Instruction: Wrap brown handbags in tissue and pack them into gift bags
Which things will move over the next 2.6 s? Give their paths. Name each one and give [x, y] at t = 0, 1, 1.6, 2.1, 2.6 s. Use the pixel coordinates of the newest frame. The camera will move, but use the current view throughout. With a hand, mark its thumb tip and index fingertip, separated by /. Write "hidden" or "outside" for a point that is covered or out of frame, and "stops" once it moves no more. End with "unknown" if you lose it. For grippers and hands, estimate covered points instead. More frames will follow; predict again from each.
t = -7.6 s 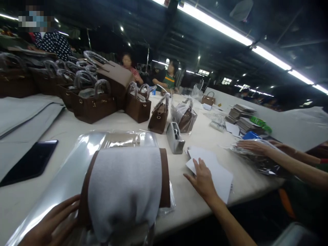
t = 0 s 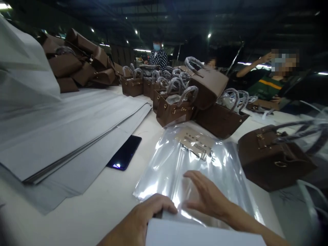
white and tan cardboard sheet: [202, 237] outside stops
clear plastic gift bag with logo: [192, 174] [198, 181] [205, 189] [196, 184] [200, 183]
left hand: outside/[176, 212] [180, 161]/[181, 168] [169, 177]/[162, 157] [159, 156]/[161, 156] [164, 169]/[162, 166]
right hand: [186, 195]/[186, 176] [215, 194]/[215, 199] [254, 167]/[260, 173] [258, 213]/[252, 211] [267, 225]/[272, 221]

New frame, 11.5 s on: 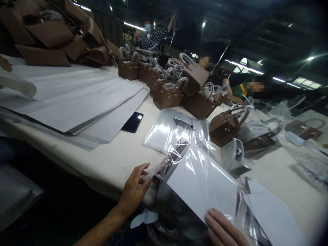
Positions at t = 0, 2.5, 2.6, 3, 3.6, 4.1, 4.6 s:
brown handbag with wrapped handles: hidden [216, 177] [231, 158] hidden [216, 212] outside outside
white tissue wrap: hidden [219, 170] [230, 148] hidden [221, 204] outside [259, 233]
white and tan cardboard sheet: hidden hidden hidden [237, 167] [190, 221] [194, 239] outside
white and tan cardboard sheet: hidden [235, 153] [256, 136] [243, 148] [224, 167] [268, 213] hidden
clear plastic gift bag with logo: hidden [220, 174] [231, 152] hidden [212, 201] outside outside
left hand: [150, 178]/[150, 167] [178, 144]/[172, 158] [190, 120]/[182, 128] outside/[232, 43] [192, 104]/[181, 110] outside/[239, 244] [217, 211]/[192, 208]

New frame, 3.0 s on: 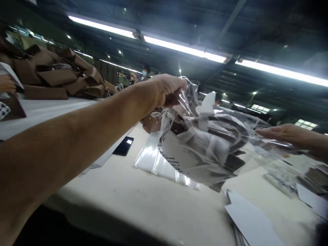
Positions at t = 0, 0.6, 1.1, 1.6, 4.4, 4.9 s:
brown handbag with wrapped handles: [208, 147] [186, 201] [192, 210] [194, 201] [318, 178] [287, 190]
white tissue wrap: [210, 146] [189, 194] [188, 213] [194, 190] hidden hidden
white and tan cardboard sheet: [190, 163] [172, 220] [172, 222] [172, 226] [297, 180] [276, 191]
white and tan cardboard sheet: [199, 154] [191, 168] [193, 176] hidden hidden hidden
clear plastic gift bag with logo: [208, 143] [184, 194] [195, 210] [187, 210] [307, 176] [282, 191]
left hand: [176, 86]/[177, 104] [166, 129]/[159, 133] [173, 218]/[183, 194] [173, 179]/[163, 184] unknown

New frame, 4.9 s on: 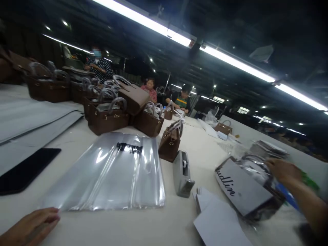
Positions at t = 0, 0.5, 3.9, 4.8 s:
brown handbag with gold clasp: [170, 143] [170, 143] hidden outside
right hand: [260, 158]/[269, 167] [172, 175]/[166, 165] unknown

